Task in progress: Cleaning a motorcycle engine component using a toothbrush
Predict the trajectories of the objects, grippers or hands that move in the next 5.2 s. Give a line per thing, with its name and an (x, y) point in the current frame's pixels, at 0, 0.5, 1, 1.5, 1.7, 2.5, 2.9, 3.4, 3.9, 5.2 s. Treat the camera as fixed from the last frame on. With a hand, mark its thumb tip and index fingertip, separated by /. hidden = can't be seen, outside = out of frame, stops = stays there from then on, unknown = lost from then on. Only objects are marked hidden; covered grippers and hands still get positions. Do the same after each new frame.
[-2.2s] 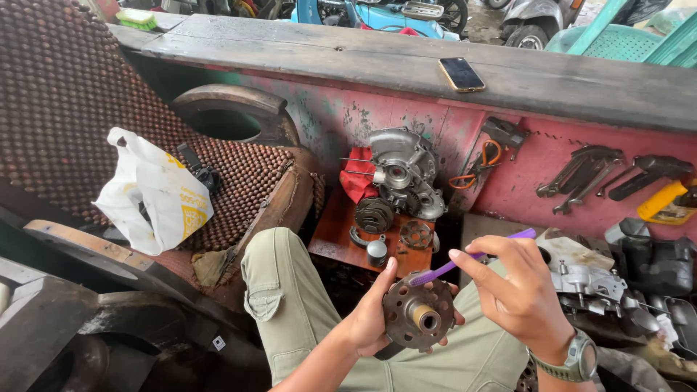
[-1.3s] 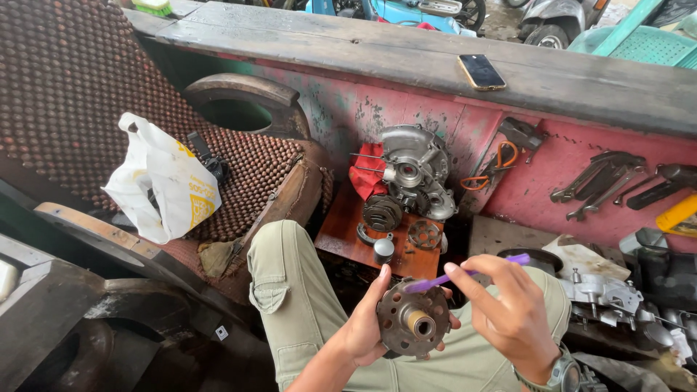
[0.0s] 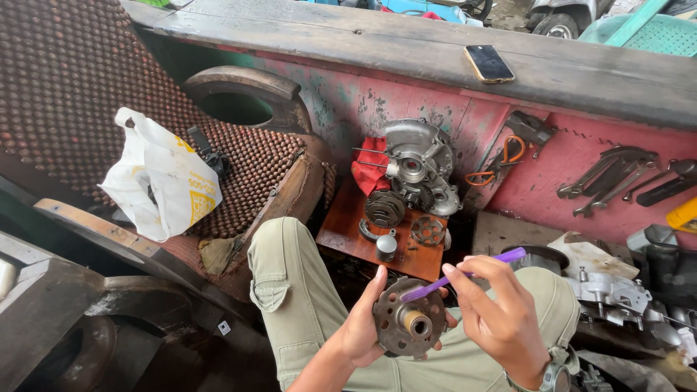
purple toothbrush: (462, 274) (471, 269) (456, 276) (467, 266) (451, 275) (467, 266) (463, 270) (465, 271) (446, 269) (443, 270)
perforated metal disc with shaft: (411, 318) (409, 317) (409, 317) (405, 315) (407, 315) (404, 311) (406, 312) (411, 316) (401, 313) (393, 312)
left hand: (381, 267)/(448, 295) (380, 267)/(446, 296) (381, 267)/(447, 290) (376, 266)/(443, 289) (380, 268)/(440, 301) (381, 276)/(440, 292) (384, 277)/(441, 304) (388, 279)/(444, 291) (378, 276)/(431, 293) (367, 278)/(427, 291)
right hand: (466, 281)/(448, 268) (471, 277)/(460, 265) (456, 283)/(445, 272) (468, 274)/(453, 263) (453, 284)/(438, 273) (466, 273)/(454, 262) (461, 278)/(450, 267) (459, 276)/(451, 268) (442, 275)/(433, 267) (442, 277)/(430, 266)

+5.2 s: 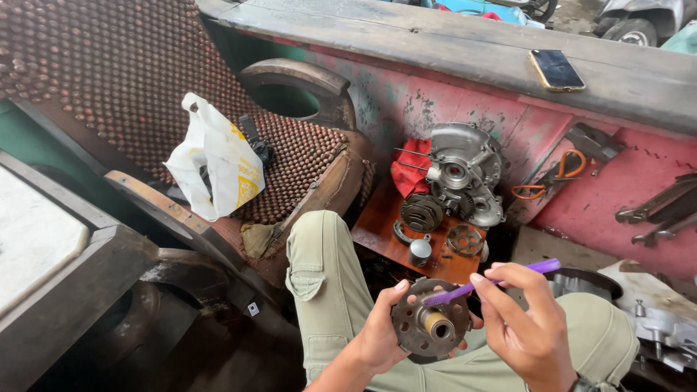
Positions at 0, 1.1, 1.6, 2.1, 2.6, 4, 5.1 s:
purple toothbrush: (490, 283) (507, 279) (489, 285) (507, 283) (502, 283) (501, 284) (504, 278)
left hand: (408, 281)/(469, 303) (405, 284)/(466, 293) (408, 281)/(470, 291) (410, 284)/(469, 291) (410, 285)/(467, 291) (412, 285)/(470, 292) (412, 281)/(461, 281)
right hand: (488, 291)/(476, 278) (501, 287)/(491, 273) (484, 293)/(476, 279) (502, 290)/(493, 277) (497, 289)/(488, 277) (497, 291)/(488, 280) (499, 281)/(490, 272)

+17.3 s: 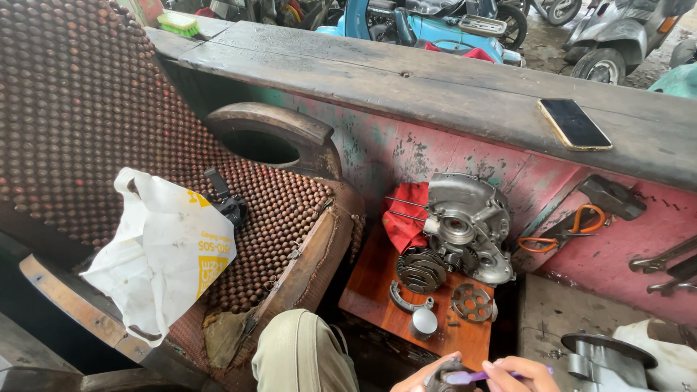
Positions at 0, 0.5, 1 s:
left hand: (458, 350)/(480, 377) (424, 355)/(463, 359) (426, 375)/(455, 353)

